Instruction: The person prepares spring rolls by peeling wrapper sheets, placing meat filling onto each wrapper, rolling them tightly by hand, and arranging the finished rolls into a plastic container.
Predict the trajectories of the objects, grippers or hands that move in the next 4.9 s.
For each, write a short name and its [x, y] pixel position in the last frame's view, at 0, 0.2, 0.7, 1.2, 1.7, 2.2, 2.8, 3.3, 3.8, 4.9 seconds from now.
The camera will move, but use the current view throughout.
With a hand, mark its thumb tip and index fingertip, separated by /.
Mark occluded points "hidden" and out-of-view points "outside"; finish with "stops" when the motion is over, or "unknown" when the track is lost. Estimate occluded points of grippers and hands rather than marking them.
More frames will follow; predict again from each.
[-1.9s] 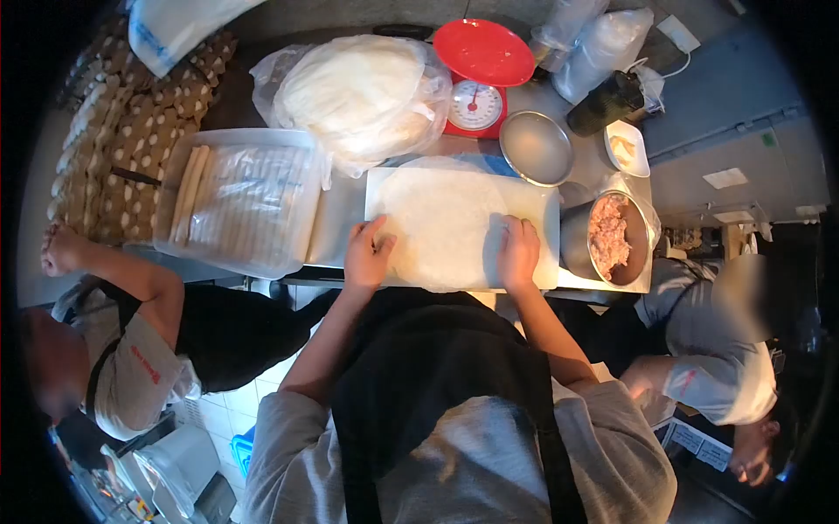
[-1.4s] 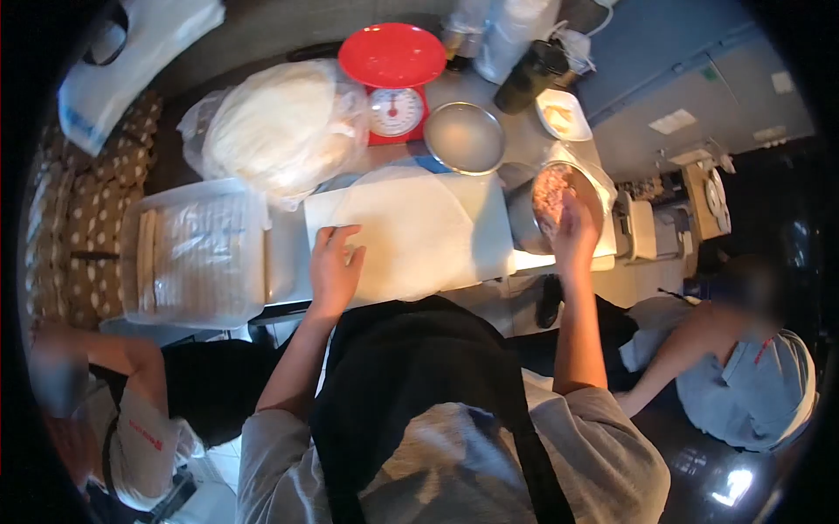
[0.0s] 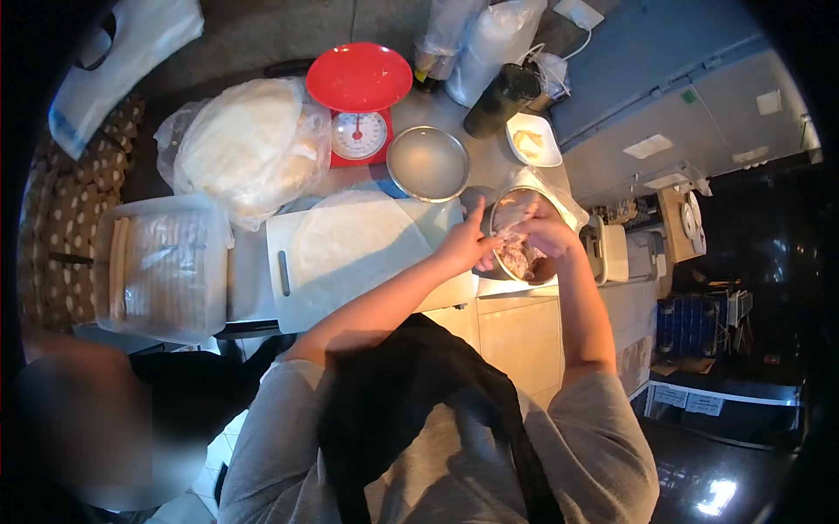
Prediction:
portion of minced meat filling: [519, 236] [534, 214] [360, 65] [356, 79] [356, 79] [356, 79] [356, 79] [356, 79] [356, 79] [350, 265]
left hand: [496, 241]/[480, 199] [434, 245]/[417, 195] [308, 272]/[276, 246] stops
right hand: [516, 227]/[510, 202] [536, 220]/[531, 193] [358, 79]/[354, 53] [360, 58]/[358, 30] [363, 52]/[361, 40] [364, 59]/[362, 54] [367, 62]/[367, 55] [360, 51]/[356, 46] [364, 59]/[362, 47] [364, 264]/[351, 249]

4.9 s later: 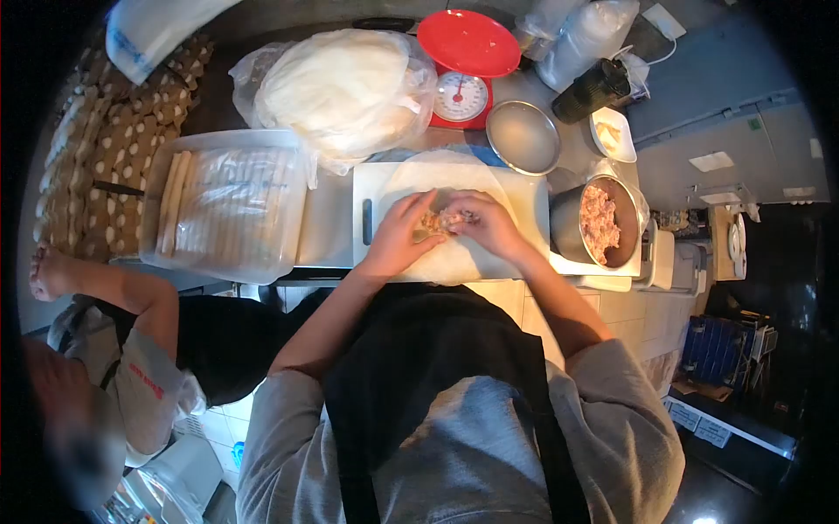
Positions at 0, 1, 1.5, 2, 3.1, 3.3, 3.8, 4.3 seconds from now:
portion of minced meat filling: [442, 221] [467, 220] [453, 224] [428, 220] [427, 221] [426, 221] [436, 222] [462, 222]
left hand: [440, 239]/[433, 190] [458, 235]/[467, 213] [422, 235]/[435, 216] [413, 239]/[419, 218] [379, 232]/[381, 218] [377, 233]/[378, 214] [415, 230]/[418, 210] [452, 239]/[462, 219]
right hand: [458, 223]/[449, 205] [475, 237]/[477, 207] [485, 239]/[485, 216] [432, 228]/[431, 222] [390, 225]/[391, 223] [398, 224]/[397, 222] [454, 230]/[455, 223] [478, 233]/[480, 216]

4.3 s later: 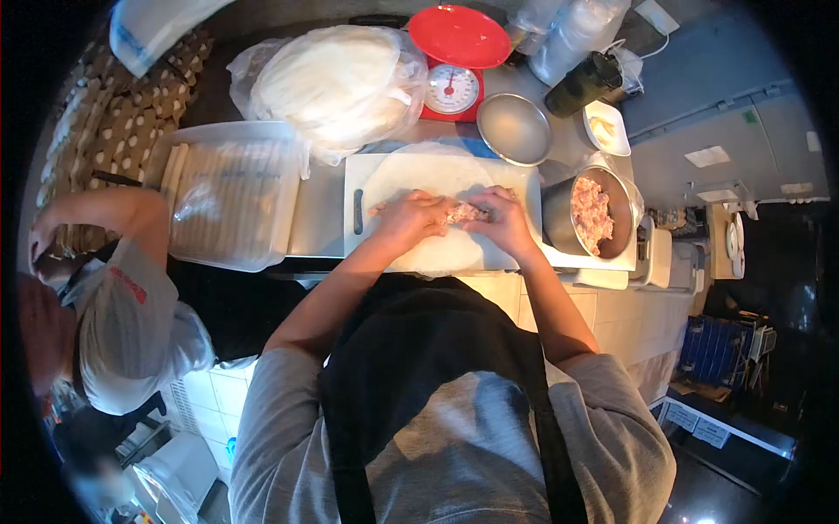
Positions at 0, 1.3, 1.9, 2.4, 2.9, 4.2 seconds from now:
portion of minced meat filling: [452, 212] [441, 215] [412, 212] [444, 214] stops
left hand: [442, 228]/[452, 208] [398, 225]/[403, 210] [390, 228]/[395, 199] [373, 224]/[373, 206] [442, 227]/[448, 208] [405, 226]/[409, 207]
right hand: [468, 222]/[470, 205] [484, 230]/[486, 210] [418, 220]/[415, 210] [384, 218]/[383, 214] [459, 219]/[462, 212] [485, 228]/[485, 210]

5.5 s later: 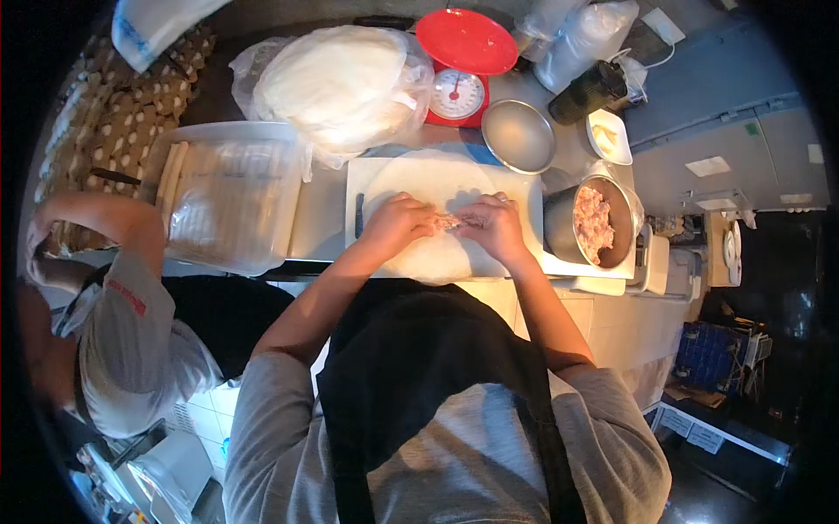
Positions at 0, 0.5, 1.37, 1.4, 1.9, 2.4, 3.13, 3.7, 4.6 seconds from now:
left hand: [431, 230]/[437, 212] [466, 233]/[474, 217] [381, 232]/[386, 208] [378, 236]/[382, 212] [417, 263]/[431, 246] [441, 234]/[451, 210] [412, 235]/[421, 219] [393, 242]/[398, 227] [450, 199]/[463, 189]
right hand: [458, 231]/[460, 219] [480, 236]/[483, 215] [498, 252]/[503, 230] [499, 260]/[502, 238] [475, 203]/[477, 198] [471, 227]/[462, 214] [437, 235]/[429, 218] [410, 244]/[406, 226] [469, 245]/[469, 225]

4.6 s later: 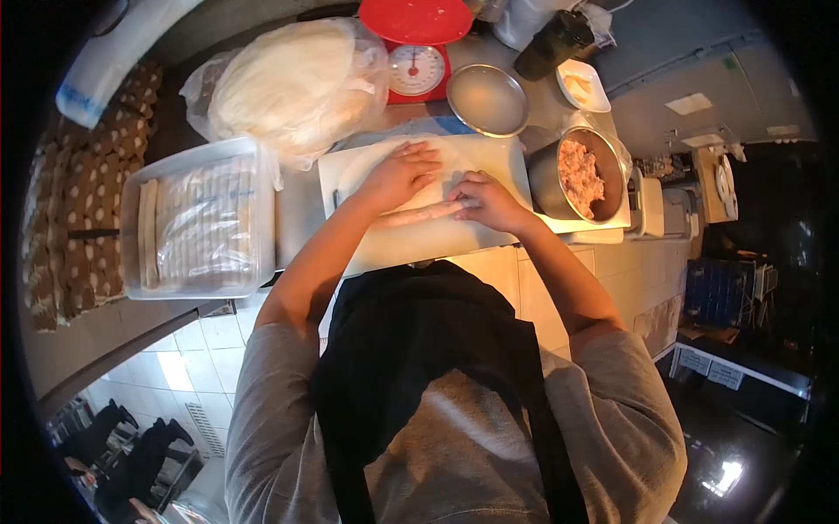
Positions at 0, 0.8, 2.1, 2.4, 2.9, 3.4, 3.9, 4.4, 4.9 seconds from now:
round spring roll wrapper: [419, 200] [414, 205] [424, 204] [414, 205] [411, 189] [416, 171] [416, 162] [427, 197] [421, 204]
left hand: [428, 178]/[439, 165] [431, 168]/[438, 159] [428, 200]/[447, 164] [388, 235]/[384, 216] [409, 232]/[411, 196] [407, 200]/[406, 154] [394, 181]/[401, 158] [378, 200]/[384, 185] [402, 220]/[406, 198]
right hand: [456, 220]/[452, 200] [434, 230]/[431, 208] [459, 230]/[455, 209] [442, 229]/[444, 210] [444, 220]/[430, 191] [432, 198]/[429, 151] [441, 178]/[434, 156] [484, 182]/[486, 175] [433, 192]/[435, 164]

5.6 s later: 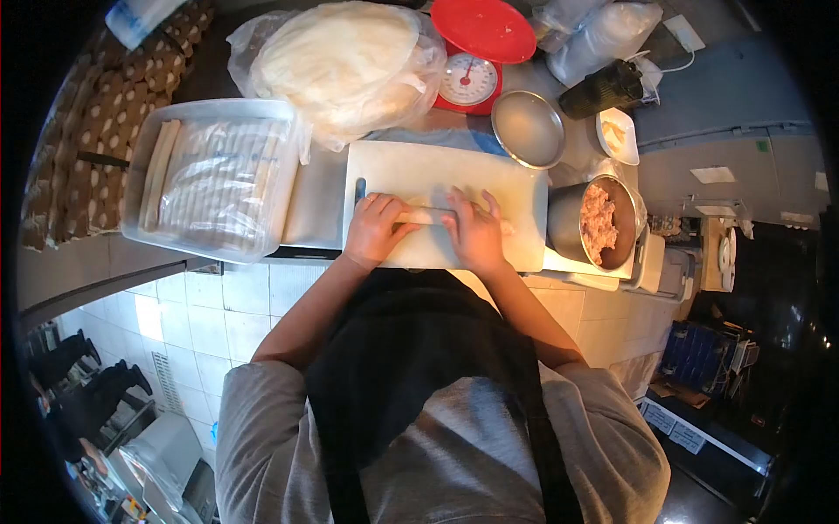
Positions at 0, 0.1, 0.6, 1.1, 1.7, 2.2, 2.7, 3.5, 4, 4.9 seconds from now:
round spring roll wrapper: [435, 216] [436, 218] [435, 218] [468, 176] [432, 174] [492, 215] [484, 210] [494, 210] [430, 171] [473, 204]
left hand: [413, 226]/[406, 213] [410, 227]/[404, 213] [417, 227]/[411, 210] [449, 195]/[467, 140] [422, 214]/[414, 191] [525, 224]/[488, 214] [524, 233]/[499, 222] [535, 233]/[508, 227] [395, 92]/[406, 91] [507, 221]/[483, 218]
right hand: [437, 218]/[449, 189] [416, 219]/[422, 189] [433, 226]/[439, 200] [503, 203]/[512, 177] [438, 192]/[440, 170] [496, 296]/[510, 238] [569, 272]/[522, 213] [532, 271]/[520, 226] [449, 218]/[449, 178] [481, 252]/[491, 206]

